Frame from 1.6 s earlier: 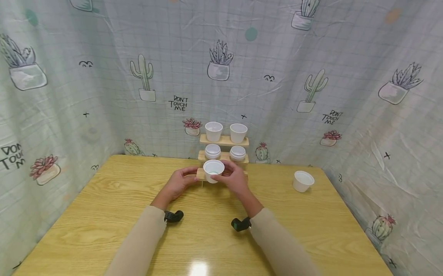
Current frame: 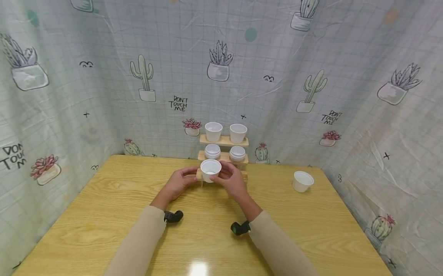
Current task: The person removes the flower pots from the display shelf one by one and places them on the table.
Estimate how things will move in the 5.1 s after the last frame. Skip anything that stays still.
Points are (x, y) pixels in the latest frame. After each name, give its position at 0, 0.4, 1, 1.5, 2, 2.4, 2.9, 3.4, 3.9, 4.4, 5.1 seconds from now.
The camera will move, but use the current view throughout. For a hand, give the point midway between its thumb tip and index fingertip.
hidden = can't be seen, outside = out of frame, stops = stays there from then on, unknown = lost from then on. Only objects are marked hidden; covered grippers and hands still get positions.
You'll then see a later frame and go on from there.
right hand: (213, 169) (222, 174) (245, 181) (265, 183) (284, 183) (297, 181) (304, 178) stops

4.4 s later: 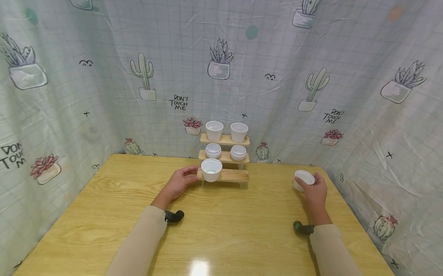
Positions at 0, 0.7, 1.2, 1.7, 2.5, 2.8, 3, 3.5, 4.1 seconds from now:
white flower pot: (303, 180) (303, 180) (303, 180) (303, 181) (302, 181) (300, 182) (296, 183) (289, 184) (281, 184)
right hand: (307, 176) (303, 176) (302, 177) (302, 177) (301, 180) (299, 180) (295, 180) (289, 182) (282, 183)

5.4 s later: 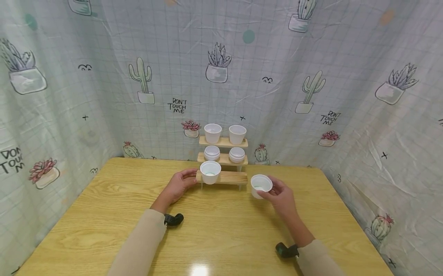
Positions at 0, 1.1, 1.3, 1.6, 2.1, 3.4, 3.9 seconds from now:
white flower pot: (261, 186) (246, 177) (243, 177) (241, 175) (238, 174) (237, 174) hidden
right hand: (261, 184) (246, 176) (243, 174) (241, 174) (239, 172) (237, 172) unknown

